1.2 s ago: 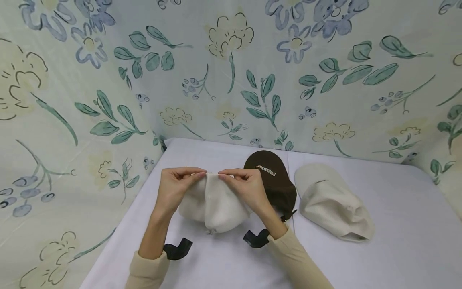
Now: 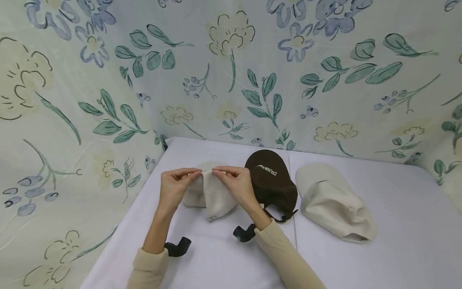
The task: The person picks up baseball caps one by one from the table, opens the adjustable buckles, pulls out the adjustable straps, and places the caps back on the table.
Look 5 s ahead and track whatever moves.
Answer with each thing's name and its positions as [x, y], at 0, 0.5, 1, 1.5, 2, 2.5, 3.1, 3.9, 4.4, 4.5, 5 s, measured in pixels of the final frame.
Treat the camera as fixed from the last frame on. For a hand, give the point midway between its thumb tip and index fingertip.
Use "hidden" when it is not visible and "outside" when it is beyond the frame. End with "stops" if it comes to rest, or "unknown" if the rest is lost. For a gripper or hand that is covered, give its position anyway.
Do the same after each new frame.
left hand: [203, 172] [206, 172] [204, 171] [207, 174] [216, 174] [233, 170] [263, 178] [270, 190] [268, 191] [268, 190] [269, 187]
right hand: [217, 172] [218, 171] [217, 172] [230, 175] [250, 175] [277, 175] [290, 184] [286, 191] stops

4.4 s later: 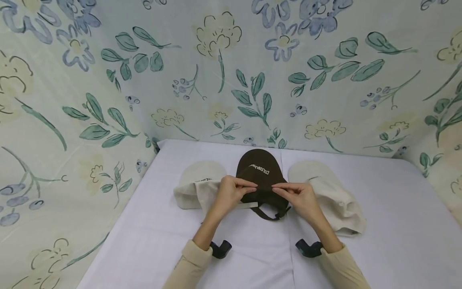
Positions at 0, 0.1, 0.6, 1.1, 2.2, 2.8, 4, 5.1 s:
dark brown baseball cap: [262, 182] [262, 182] [263, 184] [266, 190] [265, 199] [260, 195] [250, 185] [250, 178]
left hand: [260, 189] [260, 189] [261, 185] [263, 180] [257, 174] [250, 168] [235, 160] [240, 161]
right hand: [278, 189] [279, 189] [280, 187] [285, 183] [283, 181] [284, 185] [287, 202] [293, 177]

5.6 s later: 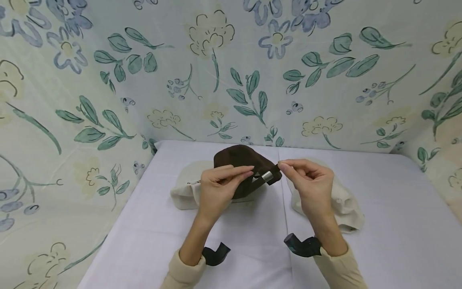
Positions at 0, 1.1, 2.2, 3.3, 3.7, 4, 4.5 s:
dark brown baseball cap: [242, 168] [236, 165] [238, 166] [248, 182] [252, 190] [253, 191] [247, 200]
left hand: [254, 173] [264, 171] [251, 168] [248, 164] [252, 167] [250, 166] [241, 165]
right hand: [285, 166] [277, 161] [272, 164] [267, 166] [271, 164] [270, 166] [263, 175]

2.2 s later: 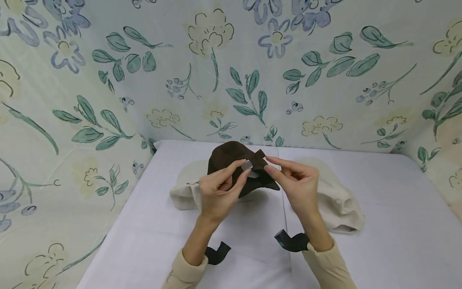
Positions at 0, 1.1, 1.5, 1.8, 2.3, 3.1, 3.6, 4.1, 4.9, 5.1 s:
dark brown baseball cap: [237, 167] [247, 183] [252, 190] [253, 192] [247, 201] [245, 203] [245, 202] [245, 201] [240, 199] [241, 198]
left hand: [251, 168] [247, 165] [251, 168] [249, 167] [240, 165] [244, 169] [241, 168] [236, 166] [221, 163] [221, 162]
right hand: [272, 164] [267, 166] [270, 164] [270, 166] [263, 175] [259, 181] [260, 179] [262, 177] stops

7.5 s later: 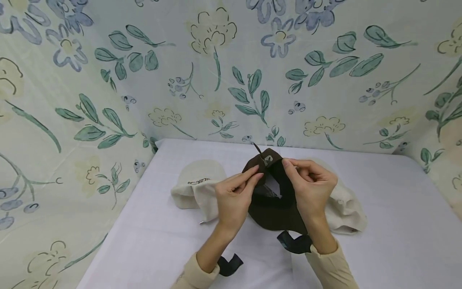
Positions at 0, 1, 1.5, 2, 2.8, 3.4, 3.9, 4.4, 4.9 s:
dark brown baseball cap: [273, 193] [268, 195] [258, 195] [252, 193] [256, 192] [260, 194] [260, 194] [255, 192] [256, 192]
left hand: [265, 171] [259, 170] [251, 168] [248, 166] [252, 169] [256, 170] stops
right hand: [290, 161] [284, 166] [278, 169] [269, 170] [271, 171] [277, 171] [275, 170] [271, 170] [272, 171]

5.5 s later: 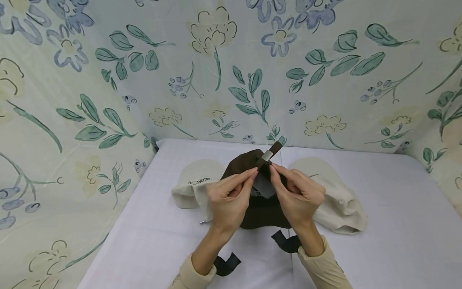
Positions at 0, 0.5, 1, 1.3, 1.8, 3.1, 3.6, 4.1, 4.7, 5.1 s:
dark brown baseball cap: [260, 191] [262, 191] [263, 191] [267, 191] [267, 192] [256, 195] [250, 197] [252, 200] [255, 201] [264, 208]
left hand: [260, 173] [263, 175] [266, 177] [267, 178] [258, 174] [236, 162] [238, 165] [241, 169] [249, 171] [252, 174]
right hand: [277, 168] [282, 167] [285, 167] [297, 161] [298, 160] [294, 185] [294, 205] [292, 220] [292, 220] [276, 186]

